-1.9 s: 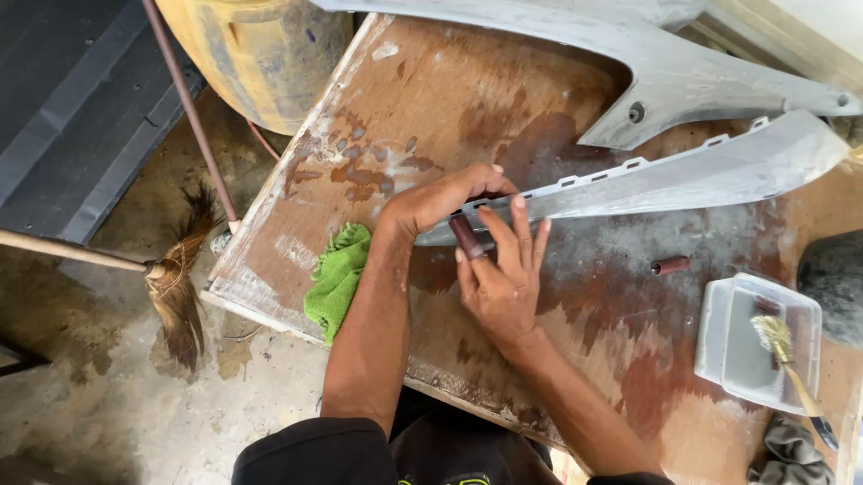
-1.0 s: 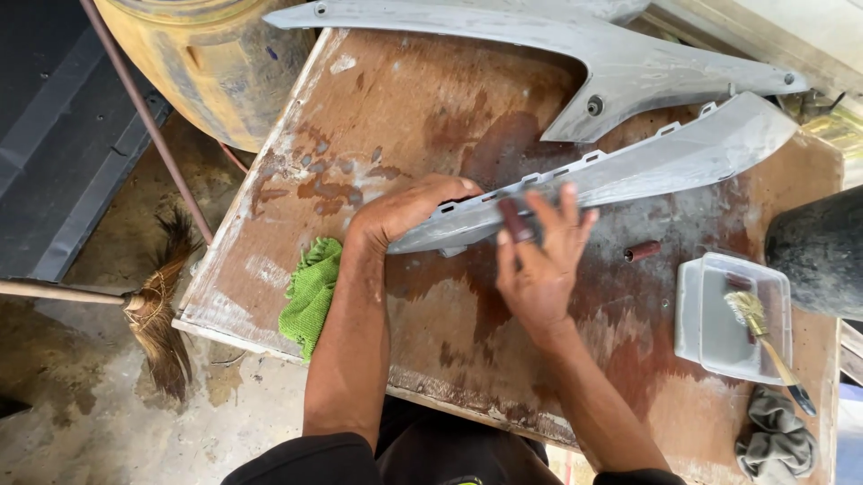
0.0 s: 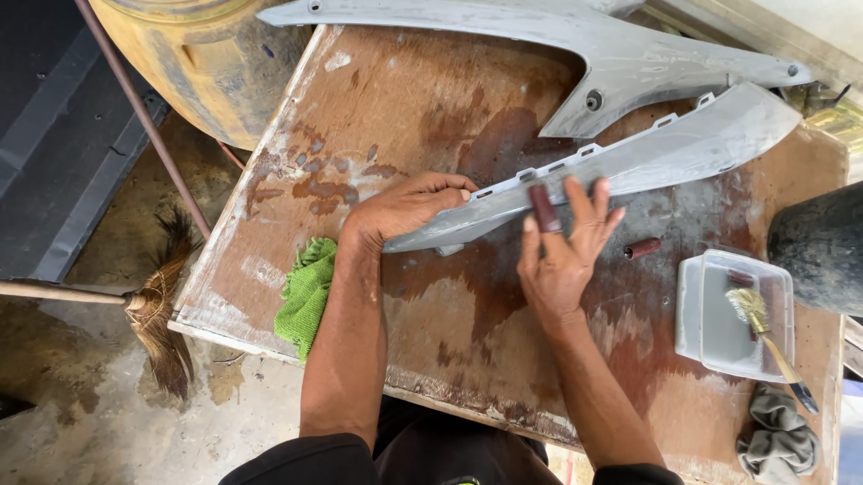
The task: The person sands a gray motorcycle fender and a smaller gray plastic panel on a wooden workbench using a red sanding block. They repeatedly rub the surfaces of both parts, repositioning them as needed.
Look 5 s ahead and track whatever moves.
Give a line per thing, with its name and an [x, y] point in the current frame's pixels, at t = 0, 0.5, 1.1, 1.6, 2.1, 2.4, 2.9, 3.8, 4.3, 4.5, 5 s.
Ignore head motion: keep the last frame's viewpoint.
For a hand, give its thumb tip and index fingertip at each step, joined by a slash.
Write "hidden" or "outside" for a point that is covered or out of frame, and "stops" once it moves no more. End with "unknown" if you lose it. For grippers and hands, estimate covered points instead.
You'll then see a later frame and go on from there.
long gray plastic panel with slotted tabs: [601, 170] [601, 170] [602, 175] [600, 170] [628, 174] [624, 178] [642, 174] [643, 168] [643, 173] [640, 173] [648, 172]
dark red sanding block: [543, 207] [567, 195] [516, 210] [551, 196] [595, 181] [592, 183] [553, 200] [594, 184] [637, 178] [584, 196] [593, 189]
left hand: [458, 193]/[475, 200] [454, 196]/[470, 204] [458, 196]/[470, 206] [456, 195]/[470, 204] [480, 204]/[477, 213] [487, 204]/[466, 215] [546, 179]/[514, 198] [535, 205]/[518, 195] stops
right hand: [531, 213]/[535, 196] [556, 201]/[555, 190] [511, 214]/[511, 212] [545, 198]/[546, 198] [588, 189]/[586, 177] [585, 190]/[583, 182] [544, 211]/[546, 194] [585, 194]/[583, 175] [623, 189]/[627, 170] [571, 208]/[572, 190] [585, 203]/[584, 187]

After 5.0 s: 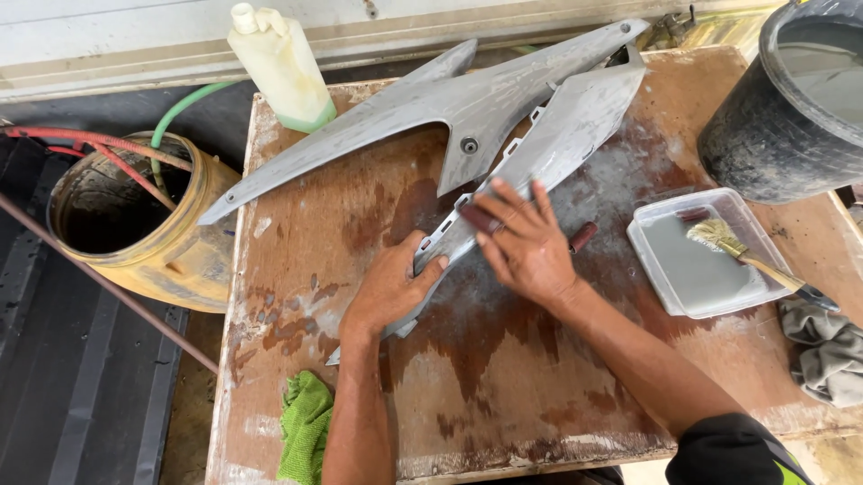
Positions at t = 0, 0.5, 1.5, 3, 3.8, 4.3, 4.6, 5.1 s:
long gray plastic panel with slotted tabs: [512, 179] [514, 180] [510, 182] [508, 177] [500, 174] [495, 176] stops
dark red sanding block: [479, 218] [512, 182] [510, 185] [519, 179] [484, 210] [508, 180] [475, 214] [495, 185]
right hand: [477, 233]/[473, 219] [505, 195]/[507, 189] [503, 200]/[504, 200] [511, 194]/[505, 177] [479, 224]/[474, 208] [502, 196]/[496, 175] [471, 229]/[464, 214] [494, 197]/[486, 178]

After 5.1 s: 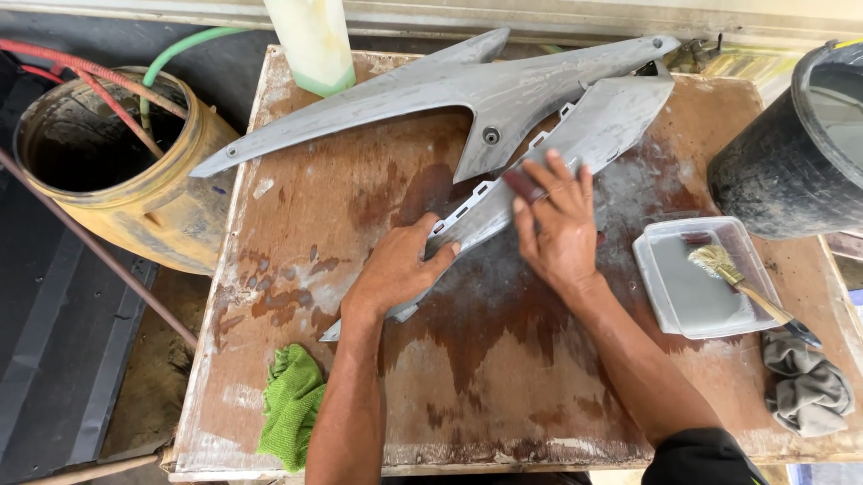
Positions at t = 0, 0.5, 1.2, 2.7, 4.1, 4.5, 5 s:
long gray plastic panel with slotted tabs: [523, 179] [521, 179] [512, 189] [498, 191] stops
dark red sanding block: [522, 186] [517, 186] [505, 199] [445, 238] [477, 220] [470, 225] [438, 252]
left hand: [451, 252]/[436, 245] [450, 251]/[436, 245] [439, 269]/[419, 264] [433, 274]/[421, 258] stops
right hand: [519, 198]/[513, 178] [513, 199]/[510, 195] [501, 209]/[498, 199] [446, 250]/[438, 236] [470, 229]/[467, 214] [466, 235]/[462, 219] [435, 264]/[430, 253]

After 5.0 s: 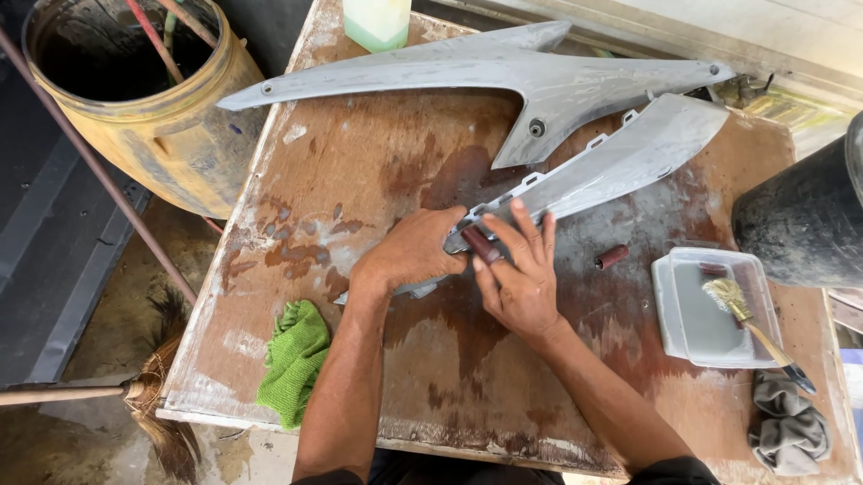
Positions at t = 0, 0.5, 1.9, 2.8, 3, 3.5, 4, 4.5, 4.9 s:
long gray plastic panel with slotted tabs: [553, 190] [555, 192] [599, 203] [589, 192] [590, 191] [587, 189] [584, 185] stops
dark red sanding block: [480, 244] [516, 225] [579, 212] [561, 210] [590, 197] [588, 203] [556, 215] [561, 200] [570, 199]
left hand: [468, 266]/[457, 245] [464, 268]/[453, 247] [539, 210]/[504, 225] [533, 196]/[494, 217] [535, 194]/[496, 217] [532, 193]/[494, 214] [527, 190]/[489, 212] stops
right hand: [475, 255]/[471, 243] [509, 235]/[503, 214] [570, 226]/[571, 205] [556, 221]/[549, 199] [581, 210]/[578, 184] [579, 213]/[576, 187] [549, 227]/[544, 203] [555, 210]/[547, 192] [560, 209]/[556, 186]

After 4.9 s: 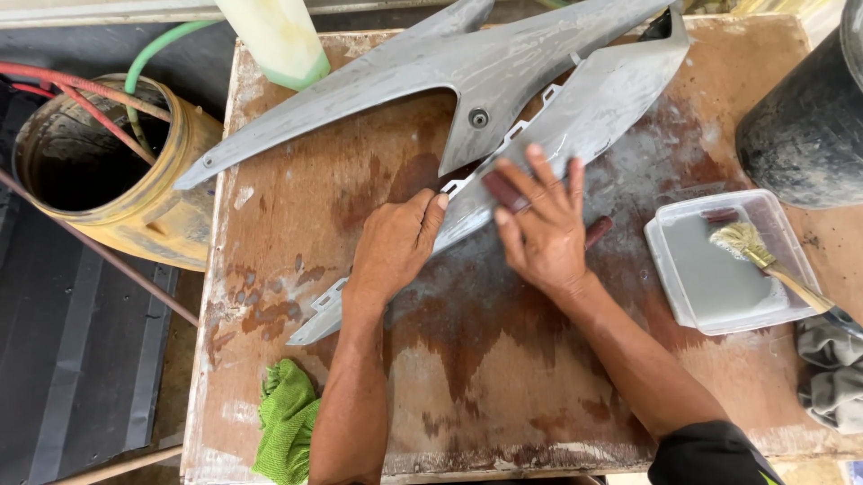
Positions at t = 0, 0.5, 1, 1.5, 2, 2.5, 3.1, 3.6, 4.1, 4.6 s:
long gray plastic panel with slotted tabs: [512, 168] [512, 170] [511, 170] [510, 170] [508, 170] [506, 172] [506, 182] [507, 185] [493, 196] [495, 203]
dark red sanding block: [506, 190] [527, 171] [500, 195] [472, 219] [472, 220] [479, 221] [533, 161] [540, 156] [521, 167] [495, 202]
left hand: [443, 199]/[426, 228] [442, 199]/[425, 228] [440, 198]/[427, 228] [438, 198]/[427, 229] [435, 199]/[427, 231] [435, 198]/[427, 232] [439, 201]/[429, 234] [436, 207]/[427, 242] [435, 217]/[423, 231] [452, 205]/[433, 229]
right hand: [495, 205]/[488, 179] [518, 190]/[511, 161] [492, 210]/[484, 181] [469, 235]/[460, 212] [469, 237]/[457, 209] [473, 235]/[460, 209] [524, 179]/[519, 157] [535, 174]/[528, 152] [515, 183]/[508, 162] [490, 218]/[484, 202]

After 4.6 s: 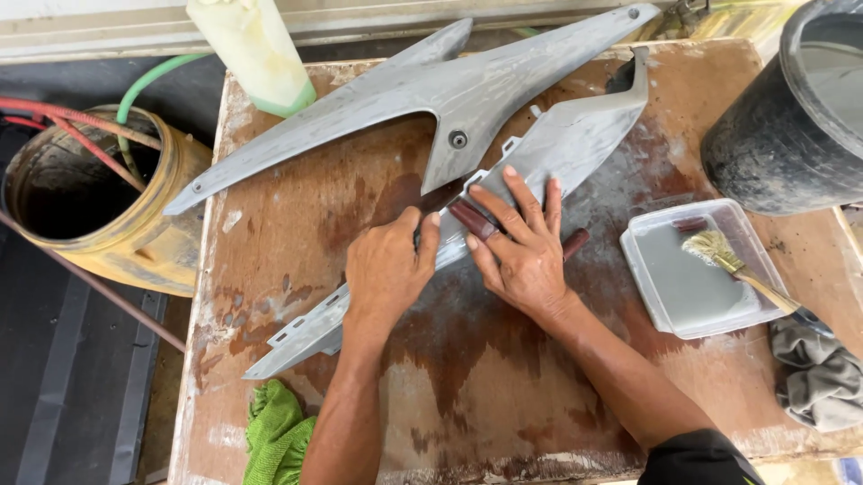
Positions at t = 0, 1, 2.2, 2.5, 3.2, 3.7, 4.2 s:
dark red sanding block: [472, 218] [514, 180] [512, 177] [506, 186] [495, 202] [523, 180] [525, 180]
right hand: [468, 233]/[462, 219] [507, 192]/[501, 175] [509, 186]/[500, 177] [500, 199]/[490, 183] [491, 213]/[481, 195] [516, 196]/[508, 178] [520, 193]/[506, 172]

